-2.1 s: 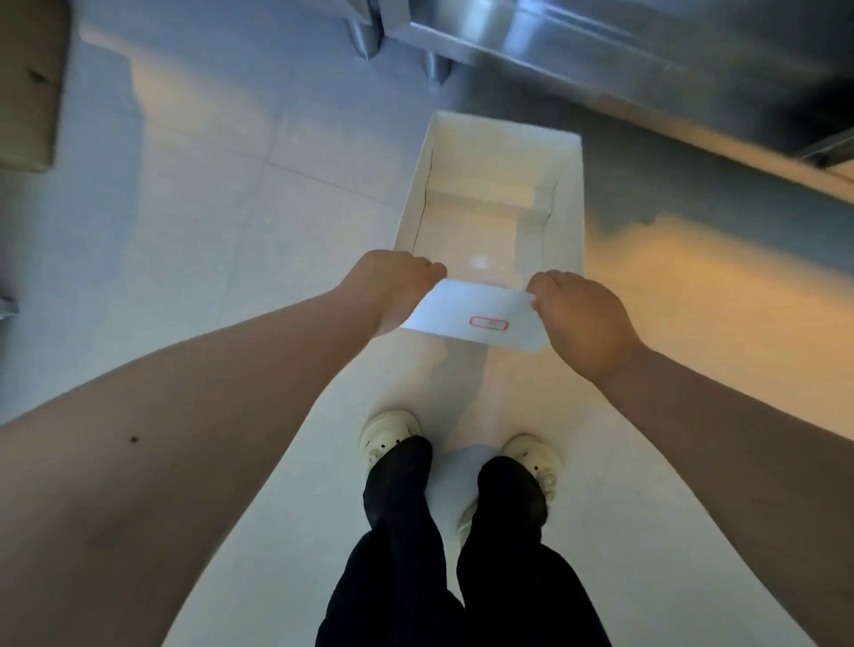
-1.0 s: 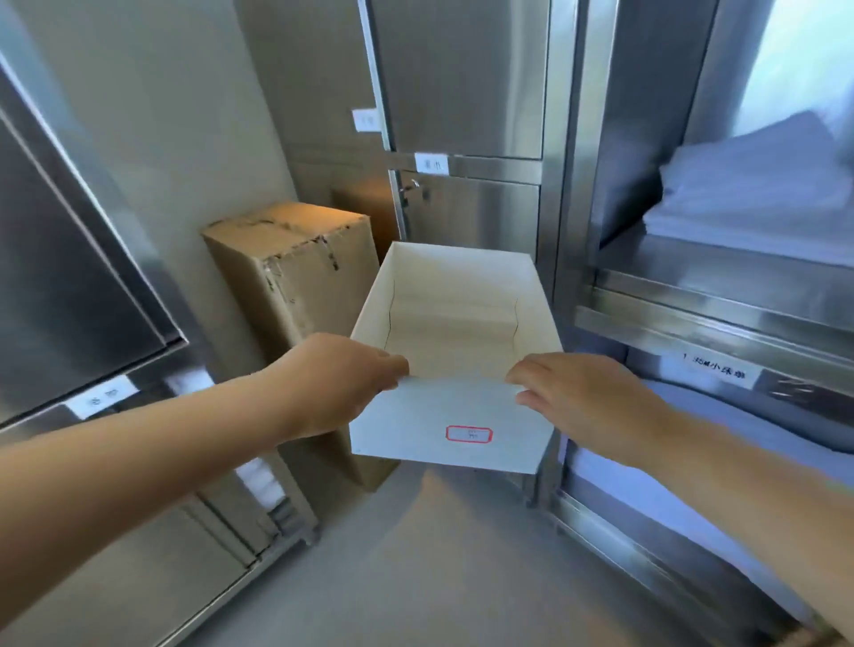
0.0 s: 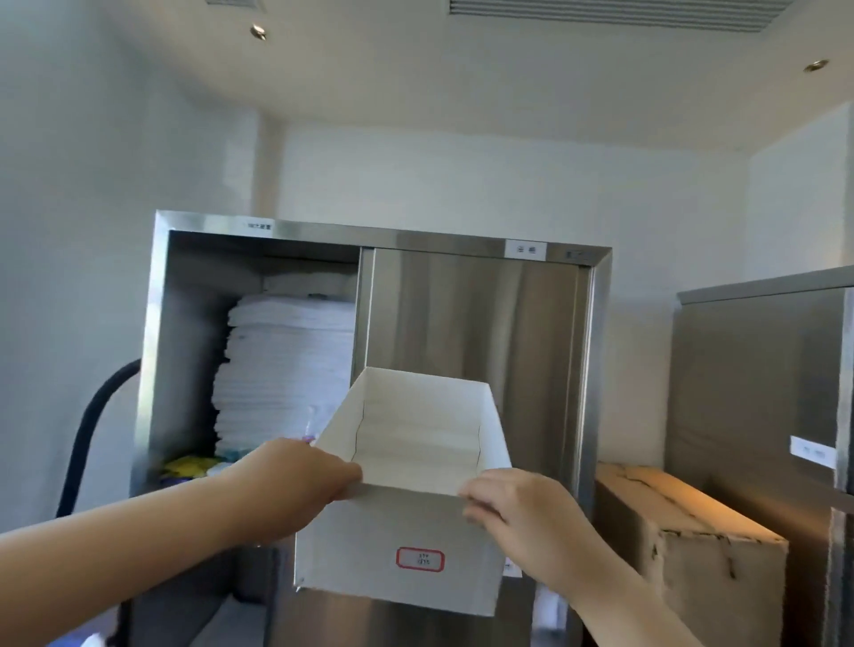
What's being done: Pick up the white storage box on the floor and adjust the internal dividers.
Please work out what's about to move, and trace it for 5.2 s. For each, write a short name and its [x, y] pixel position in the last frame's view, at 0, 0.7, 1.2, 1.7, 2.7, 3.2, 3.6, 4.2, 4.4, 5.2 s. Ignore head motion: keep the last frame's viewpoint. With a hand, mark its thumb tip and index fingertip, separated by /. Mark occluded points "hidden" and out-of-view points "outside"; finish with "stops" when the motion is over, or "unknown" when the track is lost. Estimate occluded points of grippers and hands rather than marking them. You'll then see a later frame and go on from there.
white cardboard storage box: [411, 487] [232, 498] [251, 522] [256, 514] [227, 508] [182, 500] [179, 504] [225, 502] [233, 501] [243, 504]
left hand: [320, 471]/[330, 486] [154, 500]/[166, 505] [185, 536]/[196, 536] [189, 532]/[205, 530] [183, 513]/[192, 516] [149, 507]/[166, 508] [173, 529]/[165, 534] [159, 514]/[172, 509] [168, 511]/[185, 502] [233, 468]/[237, 453]
right hand: [459, 509]/[451, 503] [270, 498]/[272, 503] [279, 520]/[278, 524] [274, 519]/[274, 523] [274, 481]/[274, 511] [214, 480]/[223, 508] [214, 487]/[226, 508] [203, 520]/[221, 518] [214, 517]/[229, 517] [235, 495]/[245, 492]

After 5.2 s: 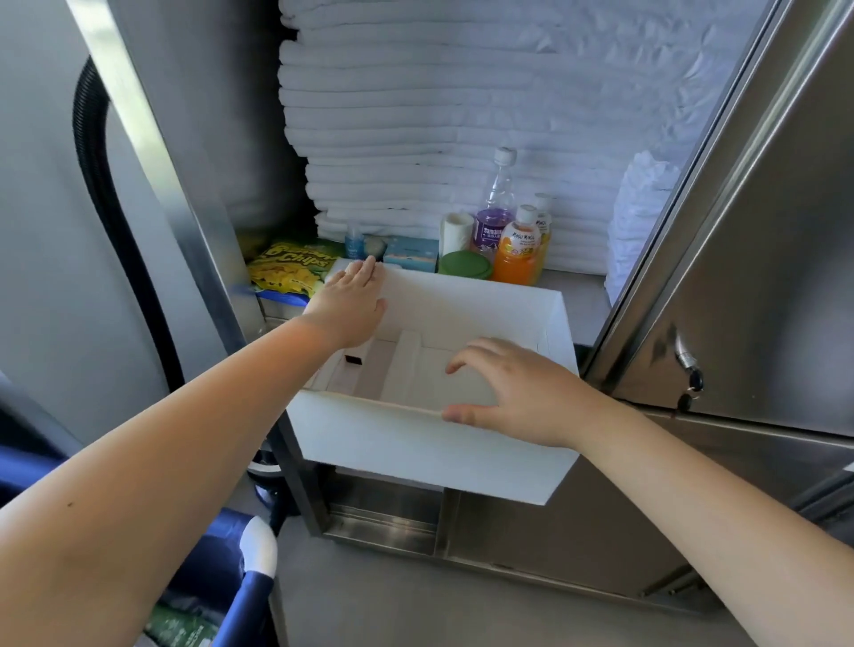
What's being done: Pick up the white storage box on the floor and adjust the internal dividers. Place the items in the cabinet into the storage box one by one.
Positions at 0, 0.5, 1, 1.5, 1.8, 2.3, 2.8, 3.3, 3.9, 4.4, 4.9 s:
white cardboard storage box: [434, 380] [440, 391] [441, 361] [435, 347] [430, 340] [442, 351] [447, 369] [448, 374] [460, 392] stops
small blue spray bottle: [354, 241] [354, 241] [354, 241] [354, 241] [354, 241] [385, 211] [418, 238] [419, 269] [386, 344] [363, 399] [360, 418]
left hand: [382, 293]/[376, 258] [369, 285]/[381, 254] [387, 272]/[402, 260] [384, 267]/[397, 260] [386, 269]/[398, 260] [385, 275]/[396, 266] [394, 268]/[395, 271] [408, 287]/[396, 269] [376, 283]/[389, 273] stops
right hand: [445, 402]/[442, 368] [482, 286]/[464, 279] [448, 277]/[452, 279] [390, 226]/[382, 221] [371, 240]/[339, 221] [405, 212]/[395, 206] [435, 239]/[425, 214] [431, 262]/[417, 243] [401, 334]/[387, 325] [371, 371]/[349, 367] [376, 372]/[360, 381]

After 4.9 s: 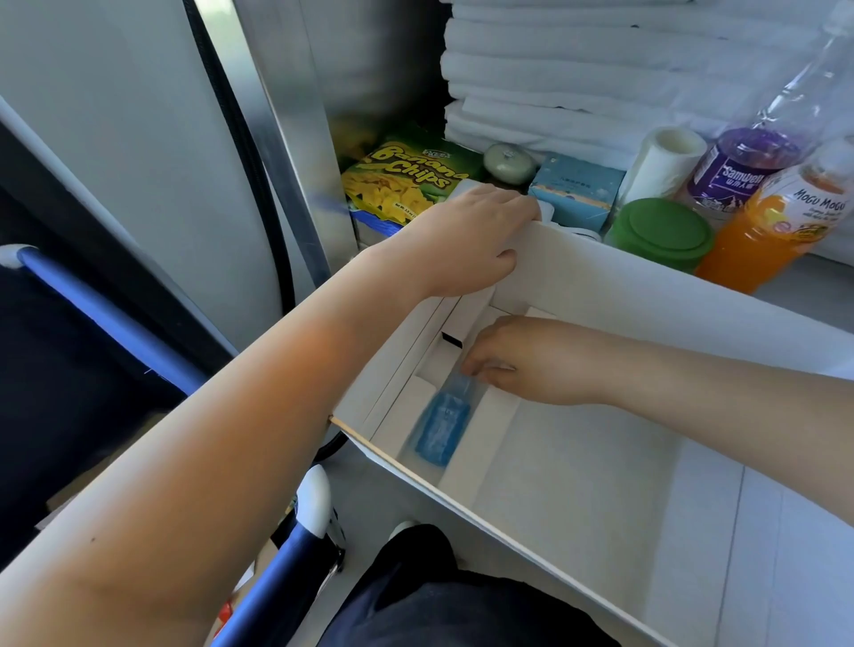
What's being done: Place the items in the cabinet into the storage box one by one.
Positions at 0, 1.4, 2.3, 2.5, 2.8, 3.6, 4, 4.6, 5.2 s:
white cardboard storage box: [594, 440] [572, 382] [582, 383] [586, 392] [594, 415] stops
small blue spray bottle: [444, 422] [437, 440] stops
pale green oval earbud case: [510, 163] [502, 162] [519, 110] [579, 124] [593, 236] [467, 366] [476, 358] stops
left hand: [514, 242]/[536, 214] [509, 226]/[543, 212] [520, 227]/[550, 210] [522, 228]/[552, 210] [529, 221]/[549, 198] [483, 232]/[521, 205] stops
right hand: [480, 364]/[455, 366] [505, 172]/[512, 154] [533, 136]/[529, 76] [590, 160]/[592, 77] [607, 270]/[602, 190] [501, 339]/[462, 340] [506, 317]/[473, 306] [494, 324]/[487, 320] [509, 328]/[474, 326]

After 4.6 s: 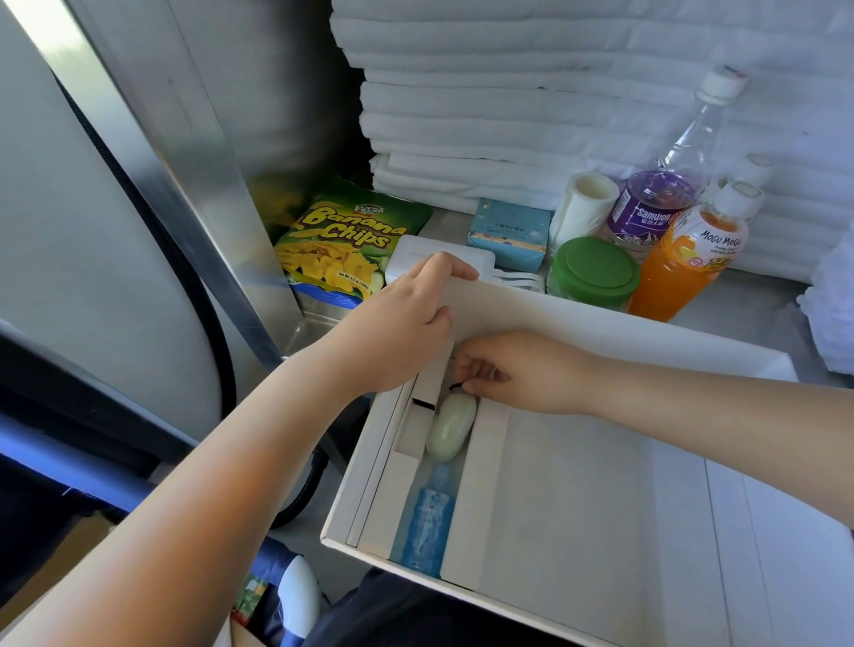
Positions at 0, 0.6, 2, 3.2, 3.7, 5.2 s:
white cardboard storage box: [583, 474] [584, 474] [585, 474] [586, 476] [583, 476] [565, 456]
right hand: [463, 383]/[455, 379] [478, 384]/[443, 387] [457, 370]/[445, 364] [494, 352]/[452, 362] [458, 431]/[429, 404] [570, 315]/[556, 310]

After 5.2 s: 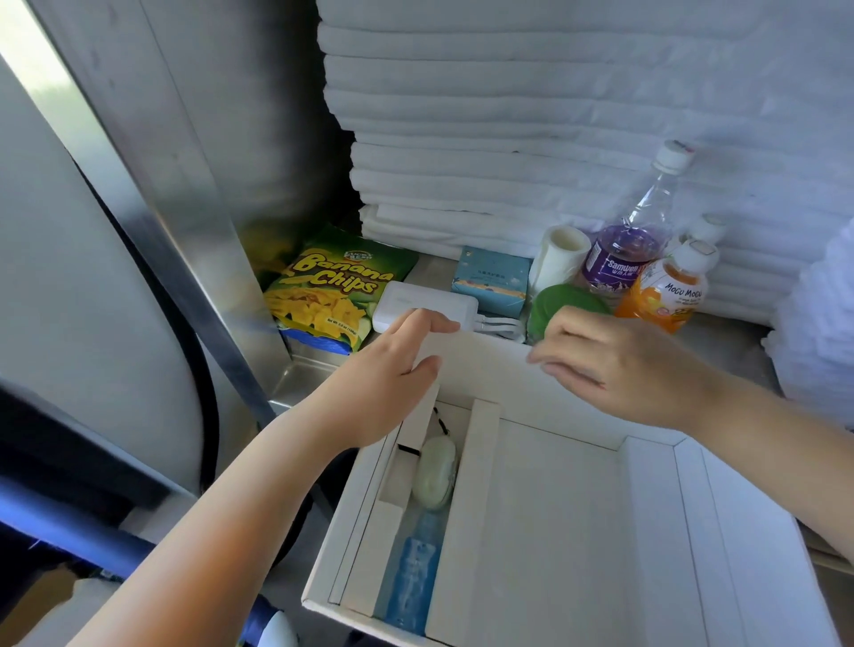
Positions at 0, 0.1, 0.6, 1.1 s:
left hand: [438, 354]/[455, 323] [437, 352]/[456, 323] [374, 313]/[362, 260] [349, 339]/[364, 278]

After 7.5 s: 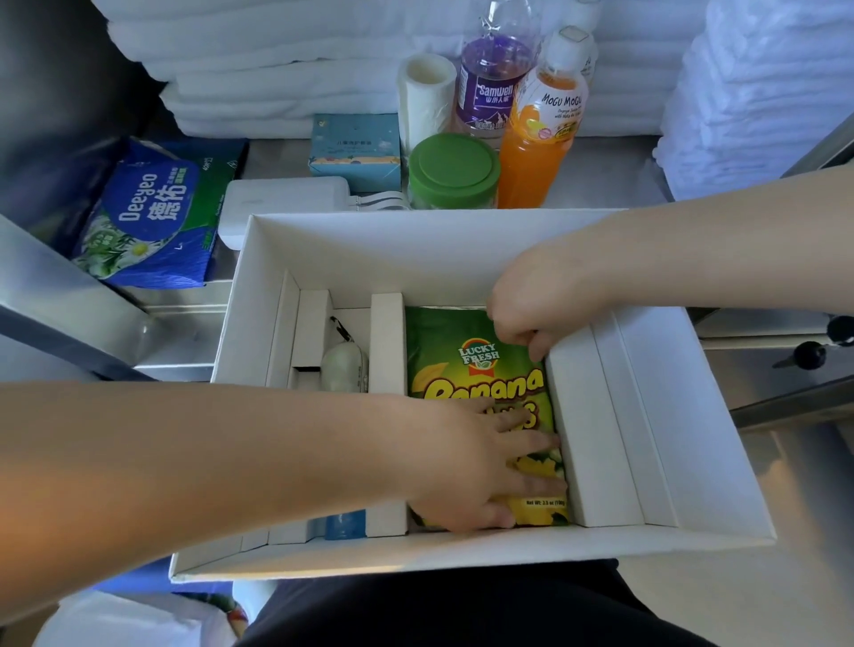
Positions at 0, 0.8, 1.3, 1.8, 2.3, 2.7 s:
white cardboard storage box: [474, 394] [474, 394] [474, 394] [474, 394] [474, 394] [431, 342]
green and yellow banana chips bag: [483, 415] [483, 415] [483, 415] [484, 419] [468, 404] [468, 404]

